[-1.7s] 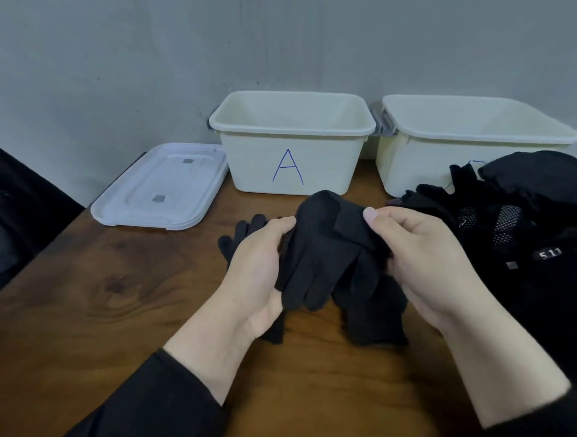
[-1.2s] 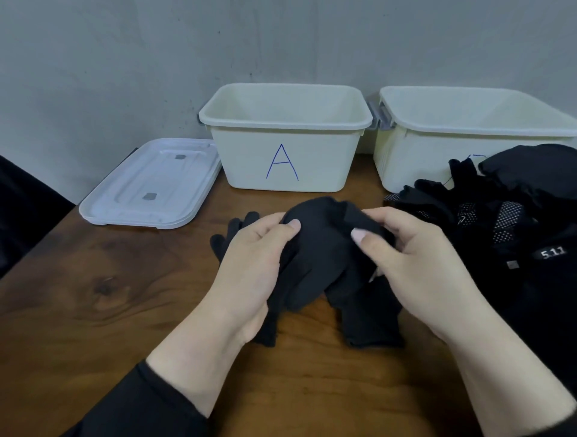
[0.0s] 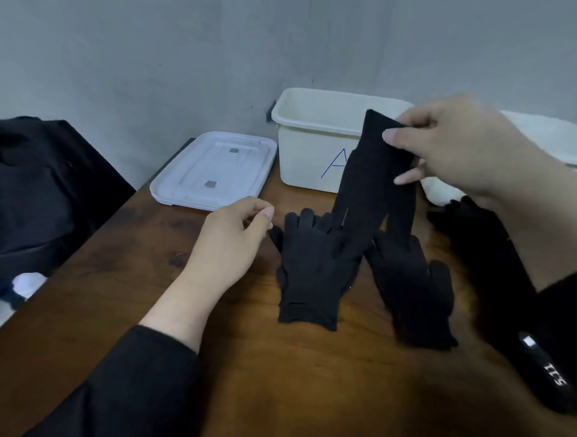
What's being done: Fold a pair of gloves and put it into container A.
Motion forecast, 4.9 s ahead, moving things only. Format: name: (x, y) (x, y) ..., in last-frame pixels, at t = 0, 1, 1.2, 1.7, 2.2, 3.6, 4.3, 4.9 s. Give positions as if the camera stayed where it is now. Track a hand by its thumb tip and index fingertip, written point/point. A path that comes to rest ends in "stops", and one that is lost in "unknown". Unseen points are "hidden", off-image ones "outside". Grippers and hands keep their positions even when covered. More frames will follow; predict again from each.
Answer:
pair of black gloves with white grip dots: (374, 185) (321, 240) (380, 206) (533, 109) (369, 196) (302, 274) (304, 271) (331, 241)
black knit glove: (311, 268) (311, 268) (317, 278) (414, 244) (411, 271) stops
left hand: (267, 206)/(276, 211) (270, 215)/(279, 220) (306, 256)/(279, 231) (406, 224)/(405, 191) (265, 196)/(277, 201) (290, 275)/(274, 284) (299, 291)/(304, 247) (315, 221)/(319, 216)
right hand: (382, 132)/(382, 146) (351, 240)/(350, 243) (434, 171)/(422, 180) outside (412, 125)/(401, 137) (320, 279)/(326, 293) (307, 299)/(302, 250) (343, 229)/(335, 220)

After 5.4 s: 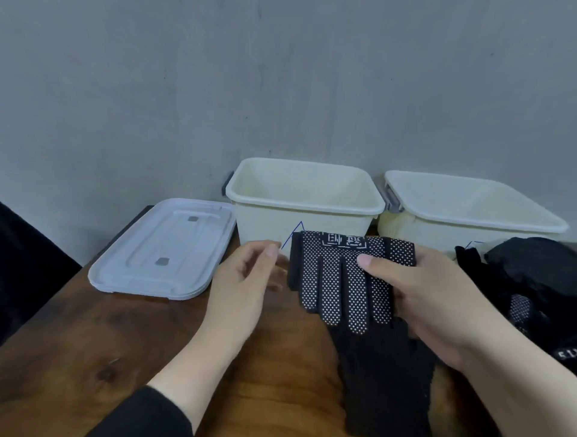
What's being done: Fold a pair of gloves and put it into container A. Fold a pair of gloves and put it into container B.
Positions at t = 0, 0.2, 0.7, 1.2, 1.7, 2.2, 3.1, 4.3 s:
pair of black gloves with white grip dots: (344, 278) (377, 205) (304, 179) (283, 210) (273, 213) (293, 203) stops
black fingerless 5.11 glove: (532, 261) hidden hidden hidden hidden hidden (535, 259) (562, 206)
left hand: (272, 248)/(283, 245) (234, 227)/(230, 208) (239, 164)/(243, 153) (251, 179)/(248, 178) (242, 186)/(249, 159) (251, 179)/(251, 153) (441, 251)/(433, 235) (531, 220)/(493, 183)
right hand: (364, 259)/(347, 253) (388, 185)/(373, 185) (307, 165)/(306, 164) (274, 197)/(298, 203) (268, 219)/(259, 207) (269, 188)/(265, 176) (527, 257)/(512, 241) outside

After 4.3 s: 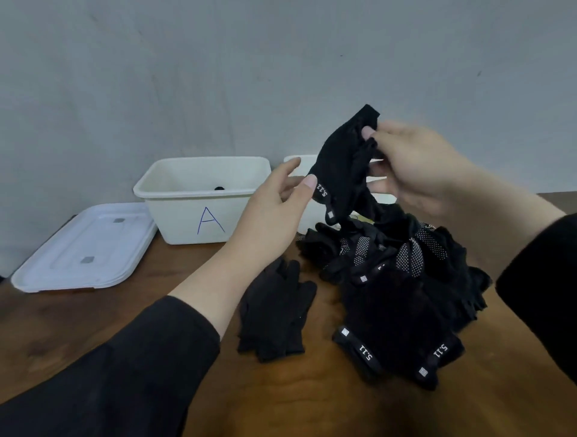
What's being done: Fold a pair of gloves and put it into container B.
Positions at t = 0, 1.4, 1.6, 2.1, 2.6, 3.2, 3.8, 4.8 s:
black fingerless 5.11 glove: (345, 167) (162, 316) (127, 288) (135, 326) (159, 325) (147, 350) stops
black fingerless 5.11 glove: (374, 333) (374, 333) (374, 333) (374, 333) (374, 333) (374, 333) (365, 324) (193, 278)
left hand: (311, 178)/(301, 156) (164, 330)/(168, 330) (110, 301)/(127, 281) (108, 349)/(124, 340) (140, 349)/(147, 345) (305, 309)/(307, 278) (357, 337)/(351, 301) (145, 250)/(153, 233)
right hand: (363, 132)/(342, 145) (191, 331)/(184, 313) (174, 319)/(172, 288) (163, 362)/(153, 349) (163, 365)/(158, 345) (339, 319)/(337, 290) (382, 332)/(372, 327) (201, 245)/(204, 247)

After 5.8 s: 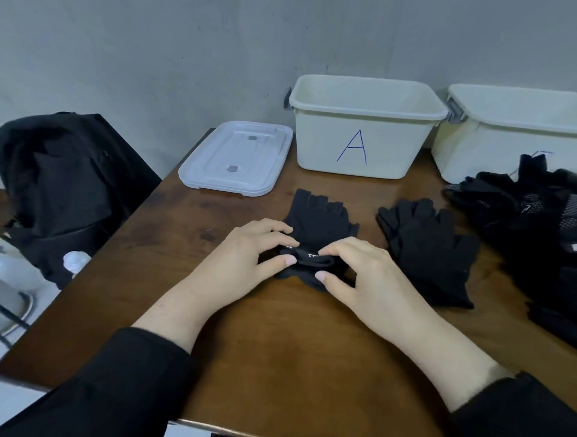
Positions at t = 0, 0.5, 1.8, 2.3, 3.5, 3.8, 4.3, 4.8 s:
black fingerless 5.11 glove: (311, 275) (311, 275) (332, 258) (315, 250) (463, 170) (473, 171) (555, 111) (569, 82)
black fingerless 5.11 glove: (317, 230) (320, 234) (331, 247) (316, 242) (460, 164) (472, 167) (550, 103) (566, 76)
left hand: (292, 257)/(299, 243) (278, 254)/(299, 246) (317, 234)/(311, 217) (249, 204)/(266, 203) (466, 181)/(459, 165) (448, 166)/(461, 147) (453, 155)/(467, 116) (477, 124)/(476, 114)
right hand: (320, 273)/(316, 255) (323, 271)/(318, 265) (349, 252)/(358, 214) (321, 279)/(324, 234) (469, 182)/(464, 174) (531, 142)/(483, 183) (560, 121)/(529, 118) (569, 84)/(571, 82)

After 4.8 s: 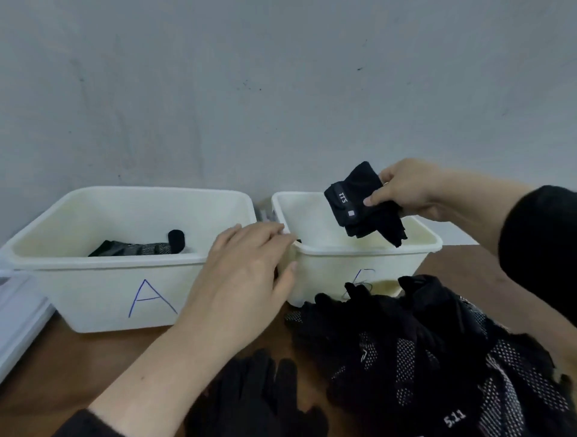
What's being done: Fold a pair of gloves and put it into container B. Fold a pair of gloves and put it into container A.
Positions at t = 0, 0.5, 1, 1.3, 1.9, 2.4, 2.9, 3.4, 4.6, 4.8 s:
black fingerless 5.11 glove: (365, 207) (307, 233) (312, 243) (301, 241) (322, 240) hidden hidden hidden hidden hidden
black fingerless 5.11 glove: (361, 201) (305, 229) (307, 239) (301, 240) (322, 240) hidden hidden hidden hidden hidden
black knit glove with grip dots: hidden hidden hidden hidden (502, 401) (502, 401) (549, 363) outside outside outside
left hand: (288, 266)/(289, 246) (292, 266)/(286, 246) (286, 270)/(279, 254) (296, 260)/(293, 236) (327, 252)/(319, 233) (417, 402)/(403, 346) outside/(421, 367) outside/(363, 432) outside outside
right hand: (367, 204)/(369, 201) (306, 242)/(305, 241) (300, 247)/(303, 241) (305, 240)/(308, 241) (354, 188)/(363, 205) outside/(450, 372) (553, 330)/(521, 321) (450, 352)/(414, 403) outside outside

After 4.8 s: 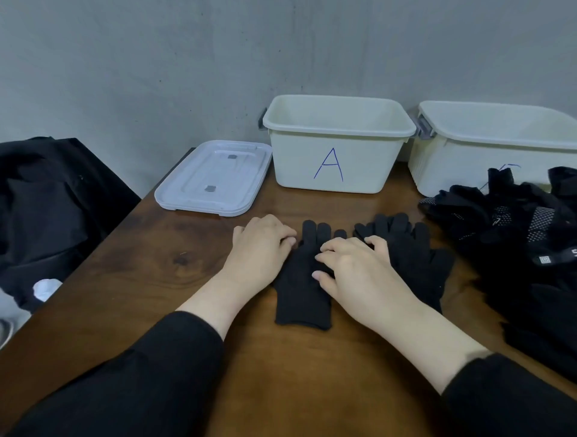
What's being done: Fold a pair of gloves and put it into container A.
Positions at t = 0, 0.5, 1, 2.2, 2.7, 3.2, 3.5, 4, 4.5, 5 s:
black knit glove: (410, 257) (410, 257) (410, 257) (421, 228) (402, 281) (403, 268) (416, 268) (420, 268) (392, 226) (335, 168)
left hand: (291, 233)/(297, 229) (294, 235)/(296, 239) (302, 254)/(305, 241) (295, 234)/(301, 230) (300, 239)/(306, 242) (320, 246)/(322, 235) (406, 311)/(408, 278) (425, 280)/(413, 292) (308, 181)/(330, 202) (261, 239)/(269, 240)
right hand: (316, 267)/(315, 257) (300, 285)/(316, 264) (303, 286)/(315, 263) (457, 195)/(443, 203) (413, 323)/(412, 304) (427, 280)/(439, 282) (438, 248)/(444, 255) (459, 247)/(458, 266) (415, 198)/(398, 201) (342, 133)/(341, 149)

